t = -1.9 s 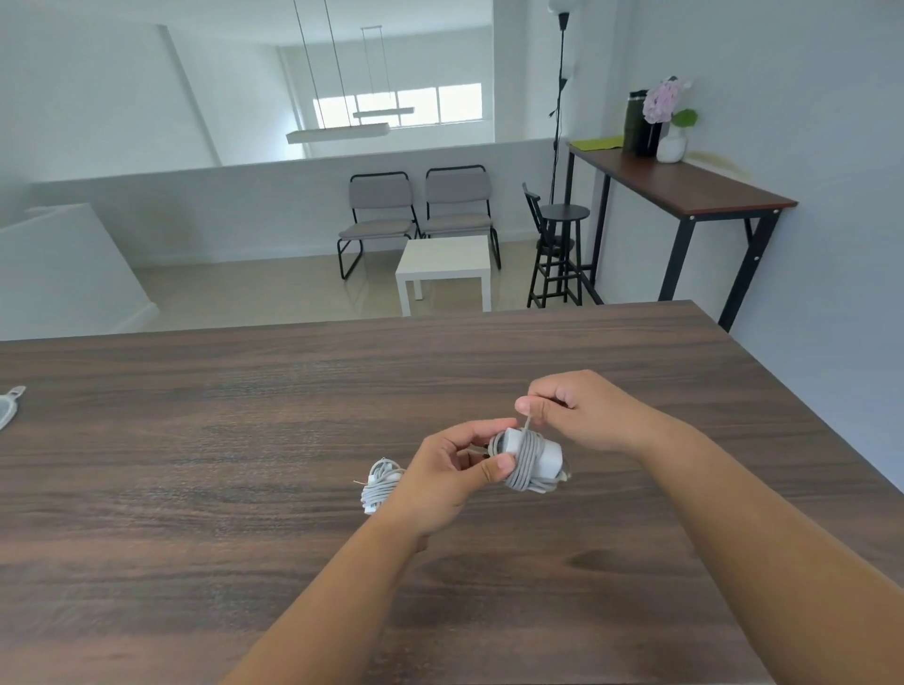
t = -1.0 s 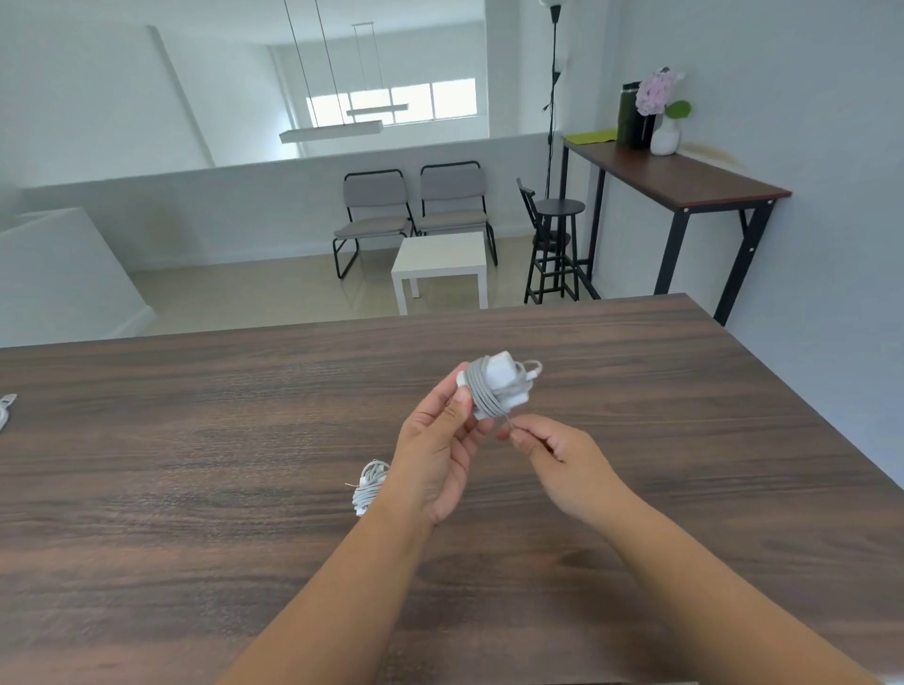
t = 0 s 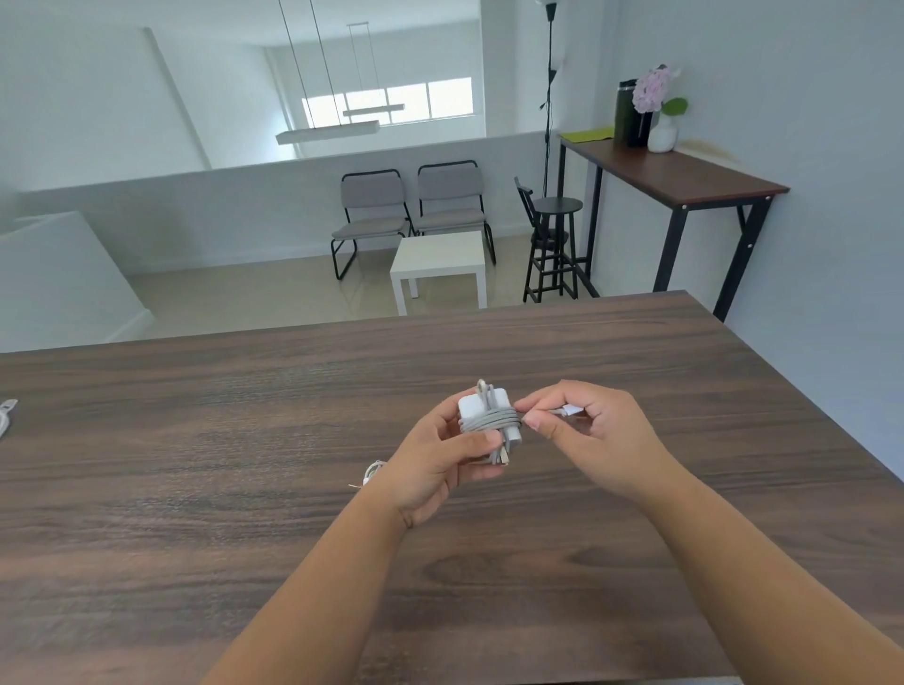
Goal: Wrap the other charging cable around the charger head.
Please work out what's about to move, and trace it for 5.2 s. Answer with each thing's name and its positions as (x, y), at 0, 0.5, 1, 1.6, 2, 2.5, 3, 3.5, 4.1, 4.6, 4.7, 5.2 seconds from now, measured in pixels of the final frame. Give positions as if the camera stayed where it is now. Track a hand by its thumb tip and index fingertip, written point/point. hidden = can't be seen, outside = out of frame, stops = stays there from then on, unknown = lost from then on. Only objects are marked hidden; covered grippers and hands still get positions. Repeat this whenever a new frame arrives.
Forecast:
white charger with wrapped cable: (489, 419) (501, 425) (494, 441) (489, 431) (473, 436) (472, 425) (472, 427) (465, 424) (468, 428) (476, 432) (476, 435) (473, 451)
left hand: (505, 442)/(501, 395) (528, 452)/(497, 382) (502, 413)/(498, 402) (506, 445)/(509, 419) (448, 398)/(497, 427) (455, 393)/(485, 414) (467, 409)/(484, 414) (460, 410)/(475, 409) (474, 419)/(473, 407) (483, 424)/(483, 415) (488, 427)/(487, 419) (457, 428)/(490, 446)
right hand: (531, 417)/(528, 421) (540, 419)/(545, 416) (526, 430)/(533, 405) (538, 403)/(526, 390) (507, 410)/(499, 389) (517, 416)/(502, 423) (499, 423)/(503, 429) (504, 436)/(498, 434) (505, 435)/(497, 422) (516, 440)/(509, 430) (518, 446)/(515, 443) (516, 420)/(513, 417)

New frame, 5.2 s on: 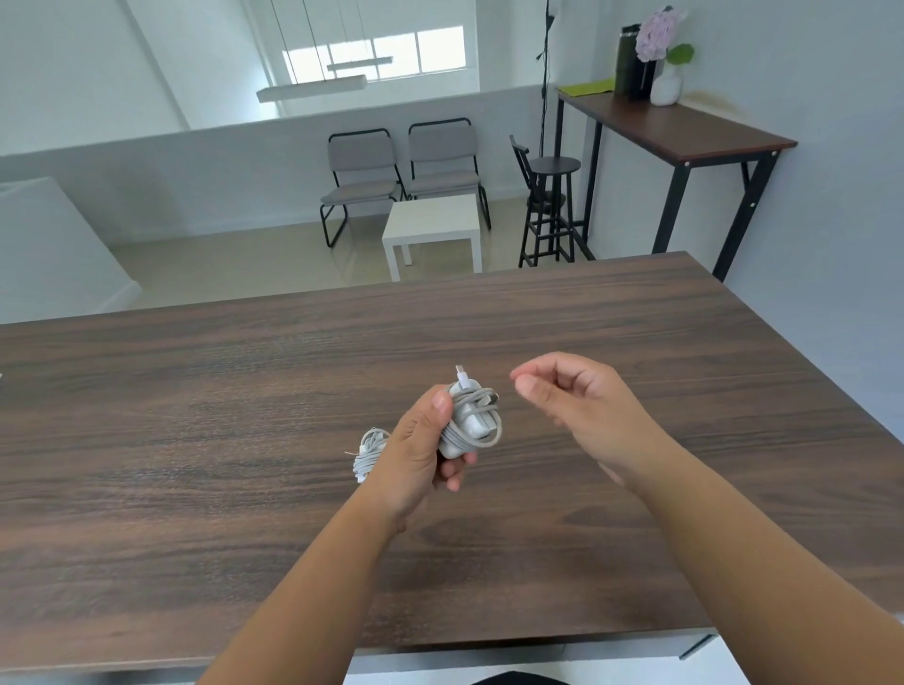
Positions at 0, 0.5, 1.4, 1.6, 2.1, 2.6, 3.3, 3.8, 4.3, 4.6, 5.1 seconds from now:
white charger with wrapped cable: (469, 417) (480, 429) (480, 418) (477, 420) (470, 394) (465, 408) (459, 449) (462, 456) (461, 452) (465, 452) (479, 464)
left hand: (453, 393)/(487, 411) (470, 396)/(495, 414) (490, 413)/(495, 396) (486, 414)/(490, 396) (471, 378)/(465, 390) (428, 384)/(456, 404) (435, 470)/(429, 455) (437, 474)/(431, 457) (438, 470)/(431, 447) (380, 460)/(380, 448) (399, 468)/(361, 429)
right hand: (514, 384)/(510, 381) (480, 389)/(472, 382) (496, 347)/(493, 350) (492, 353)/(490, 357) (496, 395)/(479, 396) (457, 416)/(463, 355) (445, 446)/(446, 415) (463, 441)/(447, 414) (448, 442)/(449, 408) (449, 453)/(458, 406) (464, 468)/(469, 428)

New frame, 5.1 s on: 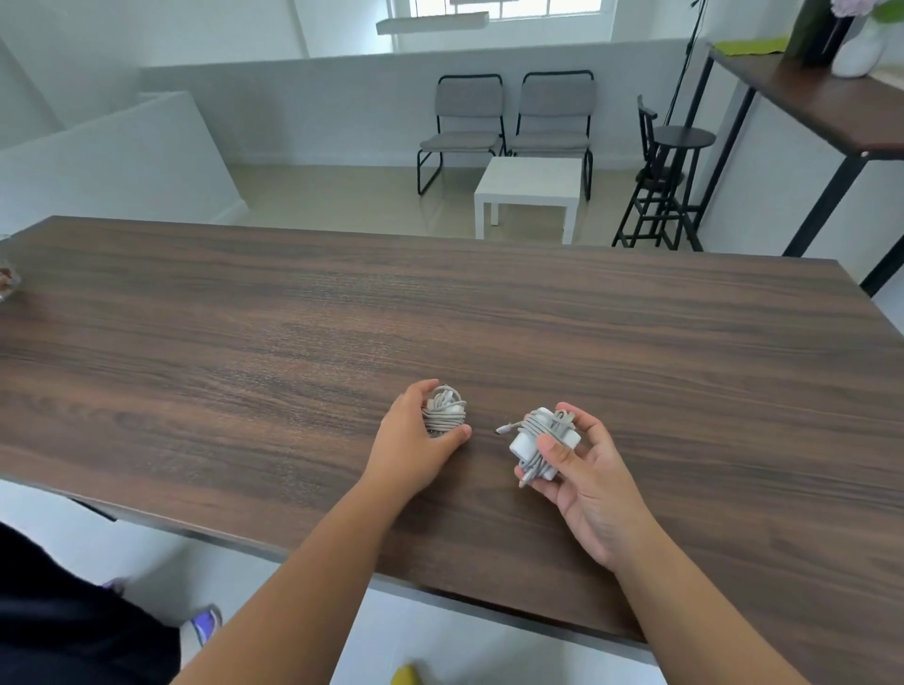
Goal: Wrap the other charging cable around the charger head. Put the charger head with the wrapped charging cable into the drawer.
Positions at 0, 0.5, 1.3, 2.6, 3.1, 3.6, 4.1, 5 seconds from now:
white charger with wrapped cable: (544, 442) (414, 451) (251, 441) (252, 448) stops
smaller white charger with wrapped cable: (444, 411) (317, 434) (207, 428) (218, 432) stops
dark drawer with white interior and knob: hidden (315, 554) (315, 554) (315, 554) (316, 552) (309, 556) (271, 645) (246, 677)
left hand: (467, 427)/(436, 380) (342, 456)/(321, 402) (196, 444)/(199, 397) (275, 574)/(276, 588) (324, 558)/(321, 555) (312, 557)/(317, 568) (255, 659)/(273, 639) (102, 546)/(101, 542)
right hand: (539, 445)/(549, 406) (392, 461)/(414, 414) (210, 423)/(268, 405) (358, 567)/(355, 572) (392, 541)/(393, 553) (391, 540)/(394, 554) (358, 576)/(369, 576) (201, 539)/(174, 530)

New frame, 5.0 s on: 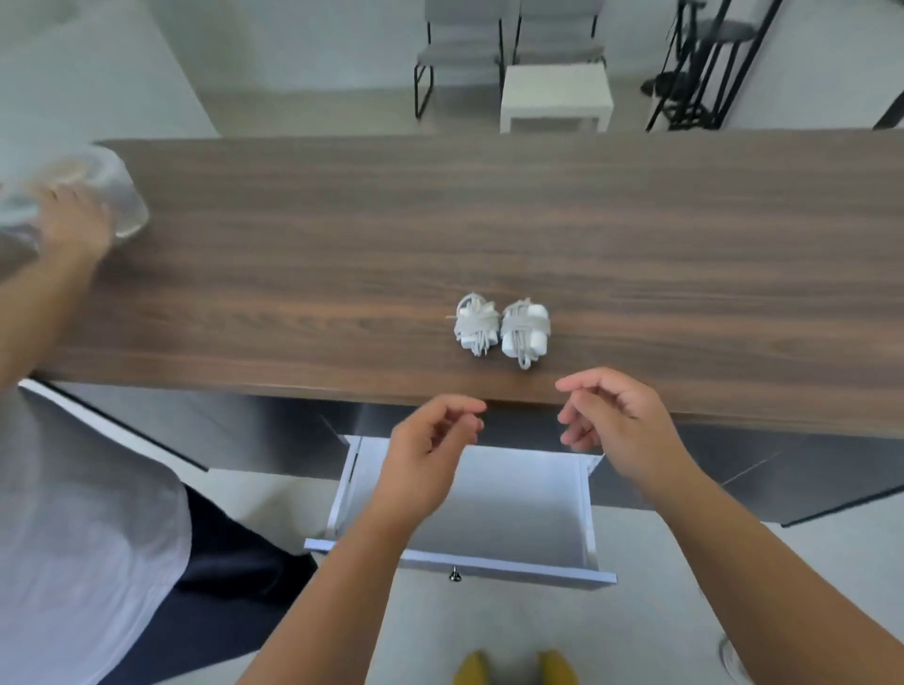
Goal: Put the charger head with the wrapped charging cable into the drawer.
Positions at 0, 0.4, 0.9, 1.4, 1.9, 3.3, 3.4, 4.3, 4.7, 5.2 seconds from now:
white charger with wrapped cable: (524, 331) (523, 330) (536, 345) (578, 425) (561, 507) (550, 544) (551, 544) (551, 523) (551, 523) hidden
smaller white charger with wrapped cable: (476, 323) (478, 322) (487, 338) (479, 450) (466, 501) (515, 547) (515, 548) (509, 524) (509, 524) hidden
dark drawer with white interior and knob: (456, 569) (456, 569) (456, 569) (456, 569) (456, 569) (456, 569) (456, 569) (491, 508) (496, 478) (492, 451)
left hand: (469, 419)/(486, 411) (491, 302)/(435, 291) (509, 319)/(493, 300) (491, 437)/(489, 413) (486, 506)/(471, 483) (508, 544)/(502, 527) (505, 539)/(500, 519) (450, 524)/(447, 525) (455, 481)/(450, 486) (460, 443)/(462, 447)
right hand: (584, 396)/(558, 392) (532, 305)/(556, 297) (530, 336)/(538, 329) (581, 436)/(573, 408) (554, 500)/(550, 504) (554, 541)/(554, 545) (557, 537)/(557, 539) (579, 553)/(578, 549) (573, 525)/(572, 511) (571, 492)/(585, 473)

